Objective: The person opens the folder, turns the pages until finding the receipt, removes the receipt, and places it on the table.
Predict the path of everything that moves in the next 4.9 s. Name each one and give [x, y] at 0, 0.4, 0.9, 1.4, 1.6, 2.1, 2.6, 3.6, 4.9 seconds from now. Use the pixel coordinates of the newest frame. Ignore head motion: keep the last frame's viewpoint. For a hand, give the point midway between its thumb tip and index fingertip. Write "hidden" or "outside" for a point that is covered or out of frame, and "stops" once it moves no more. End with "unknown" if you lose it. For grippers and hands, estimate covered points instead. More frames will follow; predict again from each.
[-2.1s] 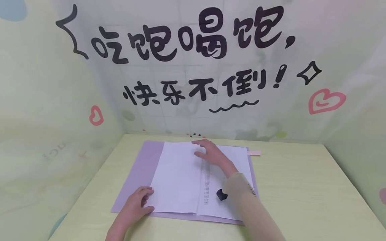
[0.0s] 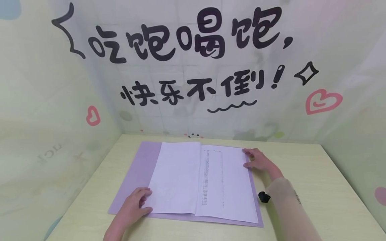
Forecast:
white sheet with printed table: [225, 181] [225, 182] [225, 181] [224, 181] [225, 180] [225, 179] [225, 176] [215, 171] [184, 172]
right hand: [237, 157] [237, 159] [237, 159] [237, 157] [237, 156] [237, 154] [237, 149] [222, 130] [170, 131]

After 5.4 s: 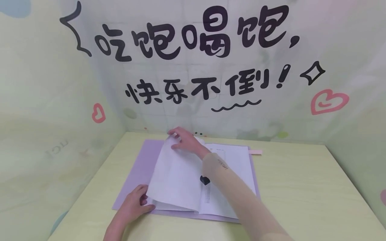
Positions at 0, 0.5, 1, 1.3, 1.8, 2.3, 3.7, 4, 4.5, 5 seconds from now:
right hand: [165, 140] [163, 150] [164, 155] [164, 155] [164, 161] [165, 161] [165, 160] [172, 154] [204, 144] [228, 144]

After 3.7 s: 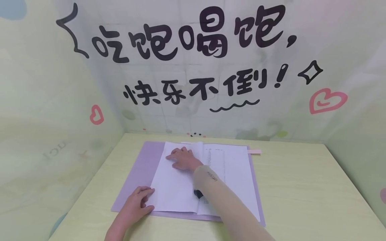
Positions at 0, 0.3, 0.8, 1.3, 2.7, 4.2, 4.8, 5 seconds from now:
white sheet with printed table: [229, 178] [229, 178] [229, 178] [229, 178] [228, 180] [226, 175] [217, 169] [210, 169]
right hand: [164, 161] [171, 155] [202, 144] [227, 144] [238, 155] [235, 142] [217, 126] [207, 125]

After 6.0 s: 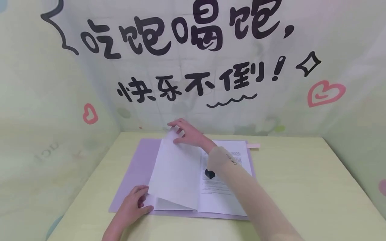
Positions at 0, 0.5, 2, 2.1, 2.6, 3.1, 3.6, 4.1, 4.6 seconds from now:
white sheet with text paragraphs: [220, 181] [220, 181] [220, 181] [220, 181] [220, 181] [220, 181] [220, 181] [220, 181] [220, 170]
right hand: [165, 133] [160, 144] [164, 157] [166, 155] [199, 138] [227, 137] [238, 145] [238, 150] [238, 152]

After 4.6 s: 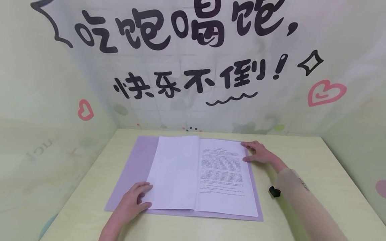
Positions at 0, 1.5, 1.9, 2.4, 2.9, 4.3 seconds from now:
white sheet with text paragraphs: [225, 175] [225, 175] [225, 174] [225, 174] [225, 172] [215, 166]
right hand: [236, 151] [236, 152] [236, 150] [237, 150] [237, 148] [220, 126]

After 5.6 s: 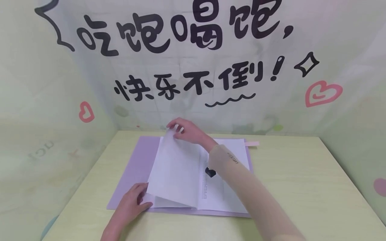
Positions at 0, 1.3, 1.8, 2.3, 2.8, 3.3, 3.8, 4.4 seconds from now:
right hand: [165, 131] [160, 155] [161, 160] [161, 161] [161, 161] [173, 148] [195, 137] [224, 134]

